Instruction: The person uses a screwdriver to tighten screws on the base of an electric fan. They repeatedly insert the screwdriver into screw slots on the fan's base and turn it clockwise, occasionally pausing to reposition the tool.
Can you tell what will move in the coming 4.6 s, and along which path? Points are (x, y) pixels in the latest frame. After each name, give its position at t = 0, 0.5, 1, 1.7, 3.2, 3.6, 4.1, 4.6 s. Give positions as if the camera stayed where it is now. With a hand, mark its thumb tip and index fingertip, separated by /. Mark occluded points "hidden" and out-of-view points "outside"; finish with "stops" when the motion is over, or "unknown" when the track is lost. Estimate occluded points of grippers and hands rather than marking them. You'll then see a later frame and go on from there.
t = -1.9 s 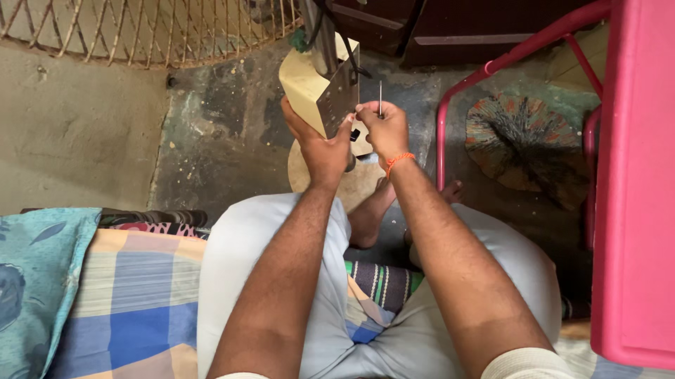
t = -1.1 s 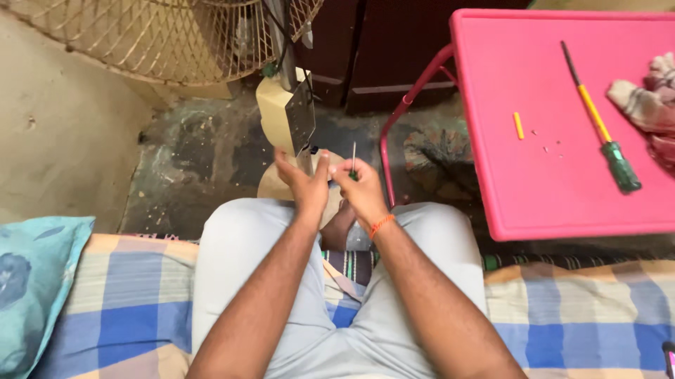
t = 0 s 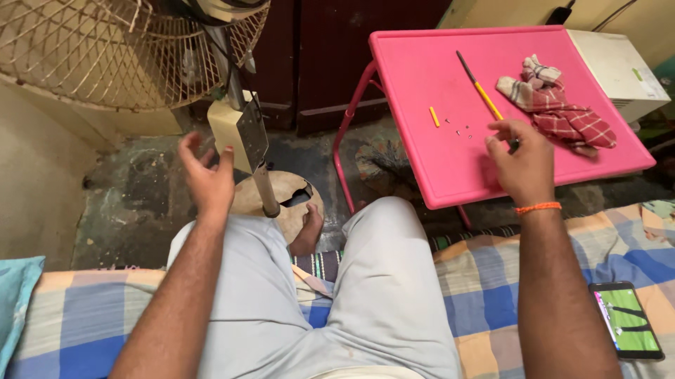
small green-handled screwdriver: (513, 142) (489, 147) (491, 149) (273, 120) (260, 138) stops
cream pedestal fan: (238, 132) (229, 129) (228, 130) (223, 117) (226, 121) (224, 119) stops
small metal screw: (470, 136) (468, 141) (466, 147) (242, 124) (235, 130) stops
left hand: (229, 151)/(196, 136) (244, 148)/(194, 118) (241, 144)/(197, 118) (245, 136)/(196, 113) (247, 142)/(200, 116) (245, 137)/(200, 115) stops
right hand: (489, 137)/(492, 121) (465, 143)/(471, 142) (471, 141)/(477, 142) (247, 122)/(245, 119) (239, 135)/(241, 132) (238, 130)/(242, 128) stops

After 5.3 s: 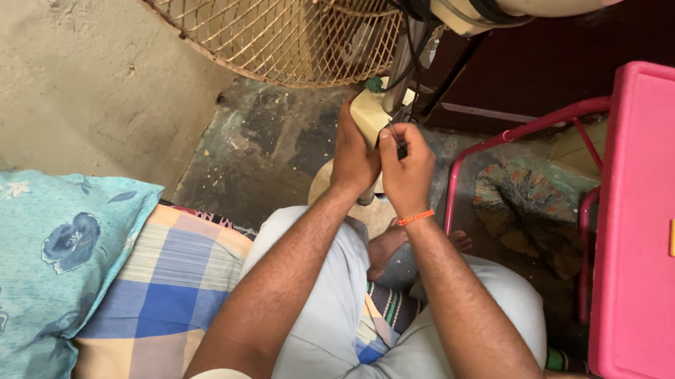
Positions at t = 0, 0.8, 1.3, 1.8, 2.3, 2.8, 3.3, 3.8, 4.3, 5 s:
small green-handled screwdriver: (402, 146) (427, 151) (431, 167) (427, 165) (426, 162) (429, 160) (429, 160) (433, 157) (423, 160) (426, 161)
right hand: (385, 132)/(388, 135) (416, 153)/(415, 127) (421, 162)/(427, 159) (415, 160)/(422, 156) (411, 160)/(422, 154) (420, 162)/(424, 150) (420, 158)/(425, 147) (426, 155)/(429, 146) (416, 167)/(429, 158) (418, 163)/(431, 157)

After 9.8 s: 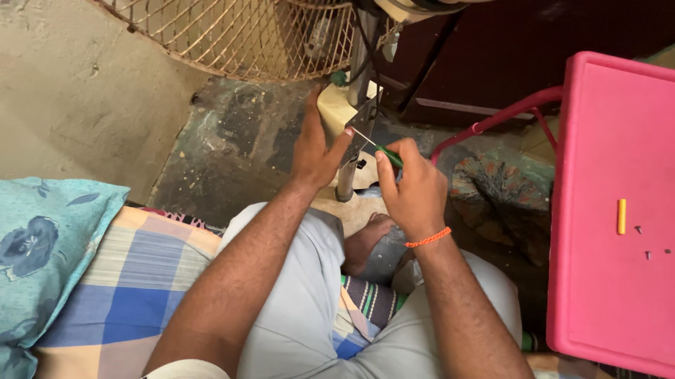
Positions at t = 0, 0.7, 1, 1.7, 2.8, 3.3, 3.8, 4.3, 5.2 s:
small green-handled screwdriver: (384, 152) (384, 156) (381, 153) (384, 156) (384, 161) (383, 159) (382, 151) (397, 227) outside
cream pedestal fan: (348, 111) (348, 108) (348, 110) (347, 108) (346, 110) (346, 110) (346, 112) (341, 116) (345, 126)
small metal screw: (667, 252) (667, 252) (667, 252) (667, 252) (667, 252) (667, 252) (667, 252) (667, 252) (648, 226)
left hand: (349, 131)/(315, 88) (347, 129)/(314, 86) (348, 130)/(313, 86) (347, 141)/(312, 86) (346, 132)/(310, 86) (347, 131)/(312, 86) (345, 140)/(312, 89) (352, 141)/(305, 90) (346, 156)/(316, 109)
right hand: (379, 154)/(391, 154) (380, 159)/(387, 163) (376, 155)/(387, 155) (374, 144)/(385, 160) (374, 155)/(384, 161) (374, 155)/(385, 159) (376, 143)/(383, 163) (405, 242)/(379, 237) (656, 232)/(664, 224)

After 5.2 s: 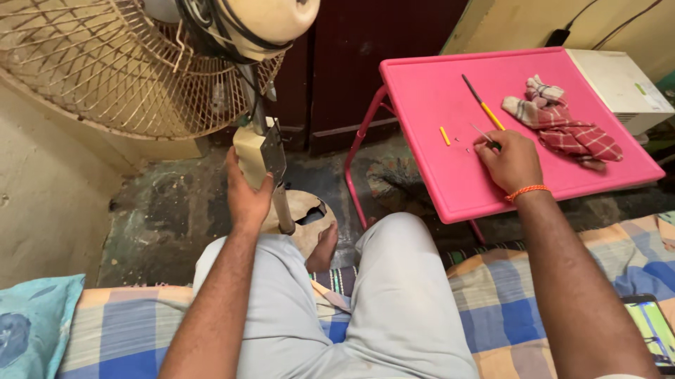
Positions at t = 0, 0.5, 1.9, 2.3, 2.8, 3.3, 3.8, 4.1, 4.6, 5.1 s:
small green-handled screwdriver: (493, 142) (426, 145) (301, 132) (301, 134) (300, 136) (294, 134) stops
small metal screw: (475, 146) (382, 146) (276, 131) stops
left hand: (268, 175)/(231, 146) (267, 167)/(221, 142) (272, 156)/(229, 131) stops
right hand: (480, 148)/(482, 142) (392, 150)/(394, 140) (278, 131)/(279, 129) (279, 130)/(279, 131) (278, 131)/(279, 129) stops

